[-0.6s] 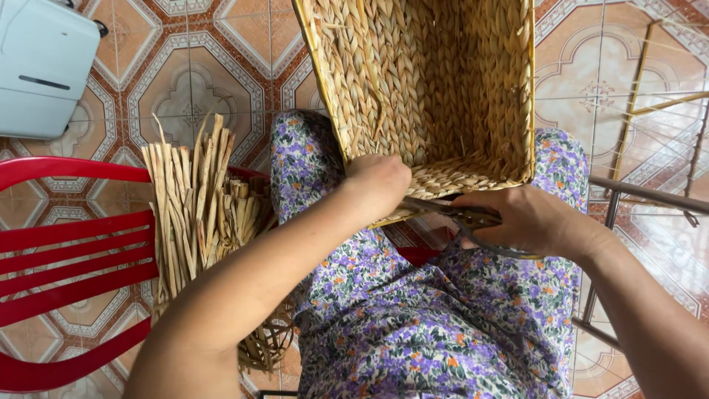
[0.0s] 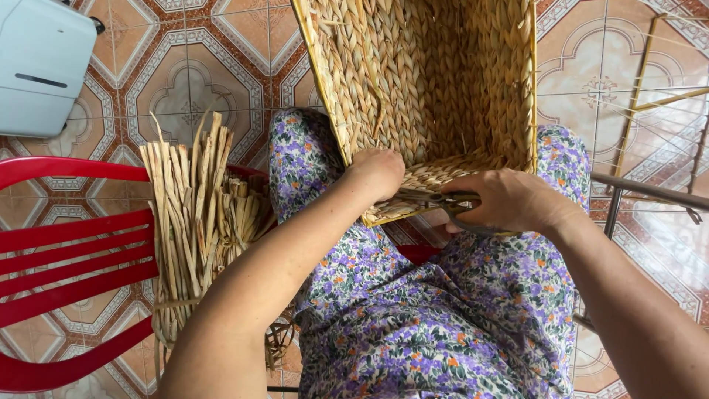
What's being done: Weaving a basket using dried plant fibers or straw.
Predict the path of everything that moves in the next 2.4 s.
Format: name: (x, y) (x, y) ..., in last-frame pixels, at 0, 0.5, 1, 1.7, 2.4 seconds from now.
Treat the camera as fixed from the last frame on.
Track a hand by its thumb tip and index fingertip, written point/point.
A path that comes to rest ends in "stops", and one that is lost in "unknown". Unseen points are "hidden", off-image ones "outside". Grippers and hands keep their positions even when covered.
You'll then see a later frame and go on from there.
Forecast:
rectangular woven basket: (427, 94) (425, 96) (417, 90) (410, 56) (420, 67)
metal scissors: (445, 204) (415, 203) (455, 195) (460, 200) (530, 201)
left hand: (385, 177)/(387, 177) (382, 180)/(383, 179) (402, 162)/(403, 161) (332, 105)/(295, 41) outside
right hand: (444, 230)/(443, 188) (417, 222)/(414, 193) (450, 219)/(447, 188) (456, 220)/(462, 182) (519, 214)/(537, 176)

